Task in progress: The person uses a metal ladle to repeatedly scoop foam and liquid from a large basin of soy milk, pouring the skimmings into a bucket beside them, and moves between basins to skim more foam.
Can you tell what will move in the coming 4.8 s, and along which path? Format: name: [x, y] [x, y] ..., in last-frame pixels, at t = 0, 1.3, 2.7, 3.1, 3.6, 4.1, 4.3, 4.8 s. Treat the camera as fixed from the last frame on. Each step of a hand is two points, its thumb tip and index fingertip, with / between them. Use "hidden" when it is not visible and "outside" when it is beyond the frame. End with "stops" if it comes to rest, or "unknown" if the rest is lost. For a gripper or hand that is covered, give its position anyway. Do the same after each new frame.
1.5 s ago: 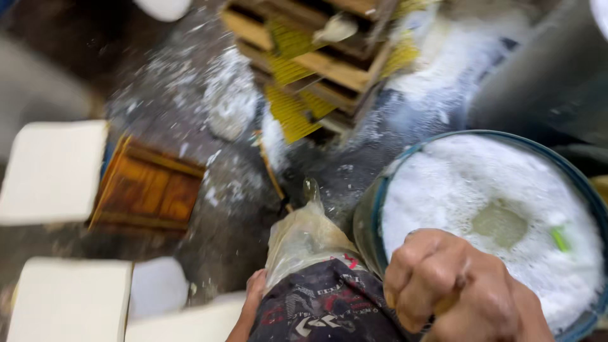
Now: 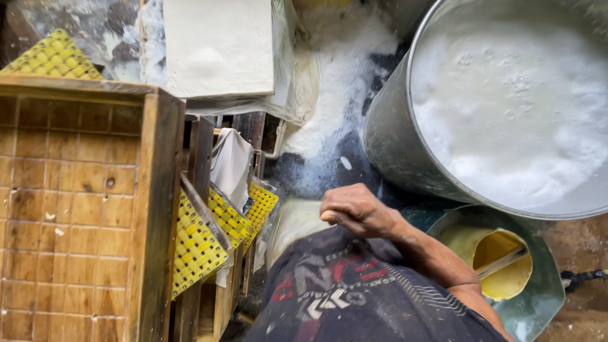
left hand: [266, 213]/[266, 209] outside outside outside outside outside outside outside
right hand: [323, 217]/[329, 214] outside outside outside outside outside outside outside

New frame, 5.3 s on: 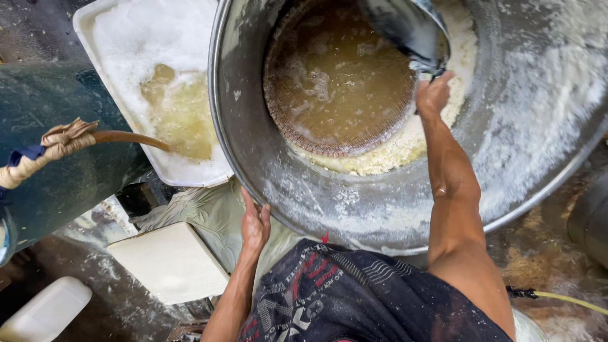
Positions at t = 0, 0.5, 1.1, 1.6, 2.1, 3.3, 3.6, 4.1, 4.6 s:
wide metal ladle: [409, 27] [352, 82] [303, 133] [258, 119] [323, 169] [359, 73] [356, 44] [443, 110] [502, 320]
round woven strainer basket: [342, 74] [342, 74] [342, 74] [342, 74] [342, 74] [343, 83] [341, 88] [337, 75] [368, 59]
left hand: [266, 207]/[239, 186] [262, 212]/[235, 191] [263, 202]/[248, 185] [231, 250]/[239, 246] [298, 197]/[307, 185] [306, 126]/[312, 132] [306, 127]/[308, 128] [317, 117]/[320, 119] [356, 102]/[353, 103]
right hand: [424, 73]/[451, 65] [364, 120]/[366, 126] [342, 172]/[346, 179] [340, 138]/[340, 135] [326, 145]/[334, 132] [338, 114]/[336, 118] [342, 101]/[342, 102] [398, 179]/[391, 184] [423, 297]/[413, 284]

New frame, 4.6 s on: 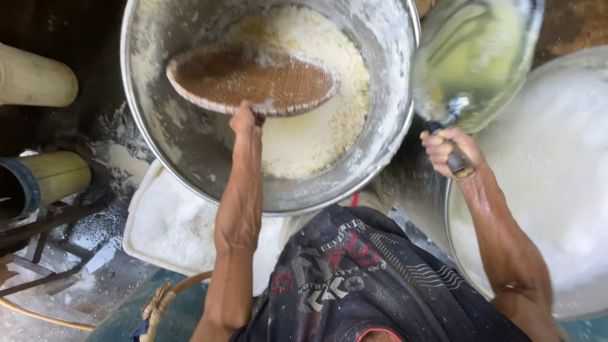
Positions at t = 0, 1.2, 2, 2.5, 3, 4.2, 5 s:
wide metal ladle: [473, 65] [562, 324] outside outside outside outside outside
round woven strainer basket: [253, 81] [326, 92] hidden hidden hidden hidden hidden
left hand: [247, 95]/[250, 99] [355, 112]/[348, 106] [596, 341]/[595, 336] outside outside outside outside
right hand: [442, 133]/[425, 135] [469, 301]/[463, 293] outside outside outside outside outside

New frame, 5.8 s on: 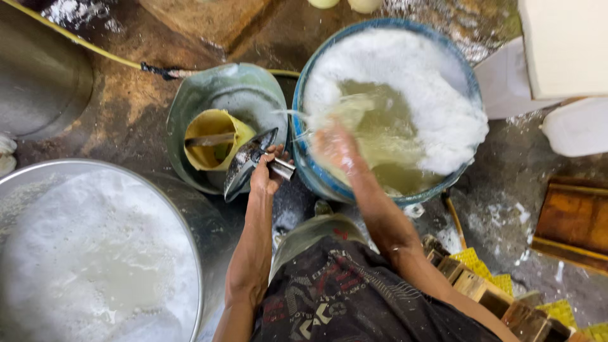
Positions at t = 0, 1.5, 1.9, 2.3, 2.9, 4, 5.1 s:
wide metal ladle: [250, 163] [442, 83] [407, 106] [370, 91] [234, 141] [415, 87] [247, 125]
left hand: [272, 151]/[274, 143] [247, 201]/[246, 196] [250, 195]/[247, 193] [231, 194]/[228, 188] [178, 225]/[175, 225] [252, 158]/[249, 153] [204, 242]/[202, 237]
right hand: [320, 136]/[320, 117] [446, 138]/[460, 127] [398, 153]/[394, 155] [407, 135]/[411, 143] [293, 154]/[300, 158] [420, 126]/[435, 124] [297, 140]/[302, 147]

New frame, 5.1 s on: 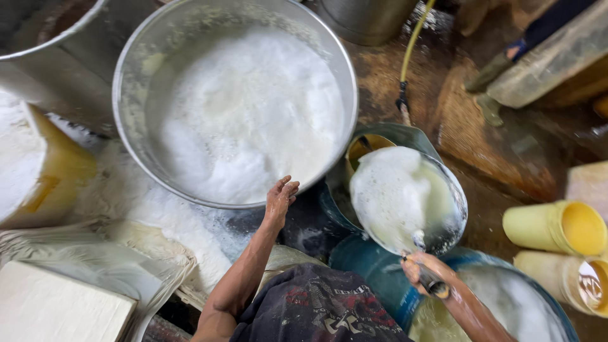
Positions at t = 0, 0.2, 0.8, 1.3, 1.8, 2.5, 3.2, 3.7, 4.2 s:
wide metal ladle: [410, 201] [377, 167] [516, 259] outside [481, 304] [368, 159] [310, 35] [214, 50] [178, 73]
left hand: [290, 184]/[289, 177] [275, 177]/[275, 171] [349, 187]/[350, 182] [380, 221]/[379, 215] [359, 206]/[360, 200] [210, 193]/[208, 186] [229, 200]/[196, 208] [227, 206]/[194, 211] [223, 206]/[192, 211]
right hand: [409, 254]/[404, 261] [383, 214]/[386, 226] [455, 281]/[463, 282] outside outside [368, 207]/[373, 215] [334, 62]/[341, 48] [237, 57]/[239, 53] [200, 78]/[196, 61]

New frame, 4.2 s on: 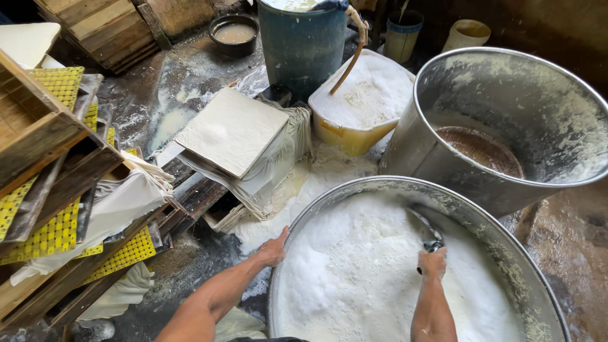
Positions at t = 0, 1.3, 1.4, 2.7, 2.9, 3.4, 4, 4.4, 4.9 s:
wide metal ladle: [425, 226] outside outside [413, 316] outside outside [423, 245] [396, 263] outside
right hand: [422, 248]/[443, 245] outside outside [404, 336]/[443, 340] outside outside [419, 273]/[428, 274] [392, 284]/[419, 277] outside

